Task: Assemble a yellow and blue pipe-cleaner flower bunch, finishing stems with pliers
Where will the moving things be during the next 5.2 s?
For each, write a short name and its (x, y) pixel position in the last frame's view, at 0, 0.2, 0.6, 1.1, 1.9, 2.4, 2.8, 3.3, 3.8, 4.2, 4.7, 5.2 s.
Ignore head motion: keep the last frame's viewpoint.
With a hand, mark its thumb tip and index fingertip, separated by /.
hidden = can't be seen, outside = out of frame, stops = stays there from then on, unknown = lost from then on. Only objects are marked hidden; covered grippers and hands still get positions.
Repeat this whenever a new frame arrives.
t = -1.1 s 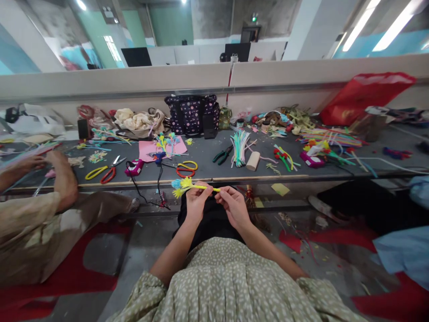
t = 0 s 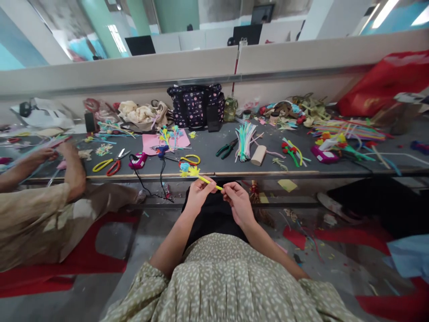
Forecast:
yellow and blue pipe-cleaner flower bunch: (196, 174) (201, 175) (212, 177) (213, 181) (208, 185) (200, 178) (200, 181) (199, 179) (206, 176) (212, 176) (212, 181) (185, 172)
green-handled pliers: (227, 148) (227, 148) (227, 148) (227, 148) (227, 148) (227, 148) (224, 153) (224, 155) (226, 146) (232, 162) (230, 165) (235, 181)
left hand: (216, 182)/(215, 185) (220, 188)/(219, 190) (221, 193)/(219, 194) (216, 187)/(214, 186) (212, 187)/(211, 186) (203, 181)/(202, 179) (202, 183)/(203, 181) (201, 182)/(202, 180) (210, 176)/(210, 176) (215, 176)/(215, 176) (213, 184)/(213, 182) (195, 173)/(190, 170)
right hand: (226, 186)/(225, 187) (221, 187)/(220, 181) (217, 186)/(217, 187) (217, 190)/(216, 188) (215, 194)/(217, 184) (218, 153)/(218, 148) (218, 158)/(221, 160) (222, 158)/(225, 153) (224, 141)/(220, 146) (222, 167)/(226, 167) (222, 181)/(225, 172) (238, 200)/(234, 194)

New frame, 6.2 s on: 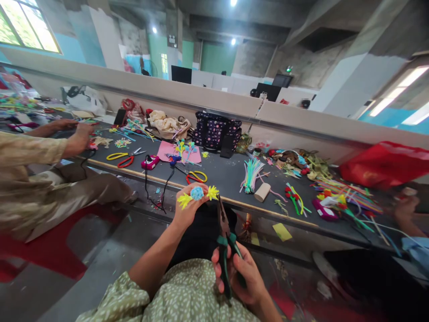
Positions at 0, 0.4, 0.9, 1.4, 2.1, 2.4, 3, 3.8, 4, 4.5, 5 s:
yellow and blue pipe-cleaner flower bunch: (198, 195) (199, 198) (203, 205) (195, 190) (200, 196) (200, 195) (201, 189) (206, 191) (207, 191) (207, 191) (213, 190)
left hand: (209, 195)/(206, 192) (208, 196)/(205, 195) (207, 203)/(208, 198) (205, 194)/(201, 190) (209, 201)/(205, 197) (209, 200)/(206, 196) (209, 197)/(205, 194) (208, 200)/(209, 196) (208, 200)/(209, 196) (207, 200)/(208, 197) (210, 201)/(210, 186)
right hand: (235, 256)/(227, 257) (233, 257)/(227, 257) (228, 255)/(223, 253) (233, 260)/(226, 257) (233, 258)/(227, 260) (232, 259)/(225, 259) (229, 259)/(223, 257) (232, 261)/(224, 260) (232, 260)/(224, 260) (227, 261)/(222, 259) (226, 257)/(221, 257)

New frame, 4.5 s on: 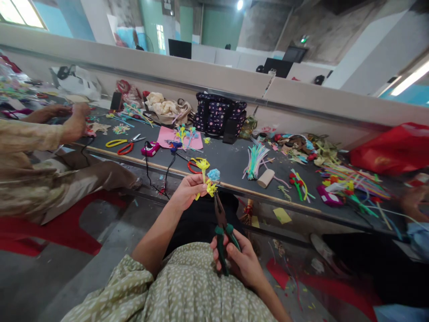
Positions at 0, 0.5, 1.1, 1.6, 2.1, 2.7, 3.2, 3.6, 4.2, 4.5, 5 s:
yellow and blue pipe-cleaner flower bunch: (208, 178) (214, 177) (216, 175) (219, 181) (220, 184) (220, 185) (220, 185) (218, 188) (214, 195) stops
left hand: (208, 187)/(209, 184) (211, 188)/(211, 172) (211, 187)/(211, 183) (211, 187)/(214, 186) (211, 187)/(215, 187) (211, 189)/(214, 189) (209, 187)/(213, 188) (208, 185)/(211, 185) (208, 186)/(213, 187) stops

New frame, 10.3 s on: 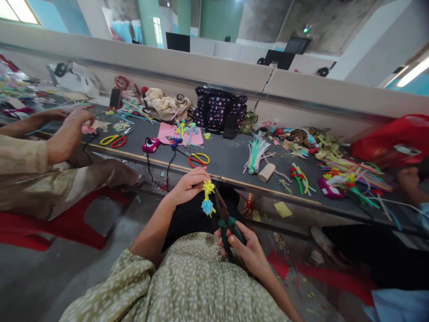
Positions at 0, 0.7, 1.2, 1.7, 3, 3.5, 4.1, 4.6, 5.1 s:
yellow and blue pipe-cleaner flower bunch: (208, 198) (208, 197) (208, 196) (208, 197) (210, 196) (212, 187) (214, 191) stops
left hand: (209, 186)/(210, 189) (209, 188)/(211, 187) (209, 187)/(210, 187) (209, 188)/(210, 188) (208, 185)/(210, 186) (206, 180)/(208, 180) (209, 182)/(212, 182) stops
right hand: (228, 236)/(226, 236) (233, 235)/(230, 236) (235, 240)/(230, 239) (233, 240)/(229, 238) (231, 234)/(228, 232) (241, 236)/(234, 235) (236, 236)/(229, 237) stops

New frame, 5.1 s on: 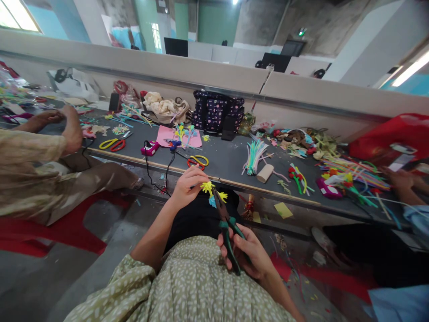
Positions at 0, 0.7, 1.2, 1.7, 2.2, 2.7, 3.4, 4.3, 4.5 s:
yellow and blue pipe-cleaner flower bunch: (212, 193) (213, 191) (212, 190) (213, 191) (213, 191) (212, 191) (213, 189) (216, 183) (216, 186)

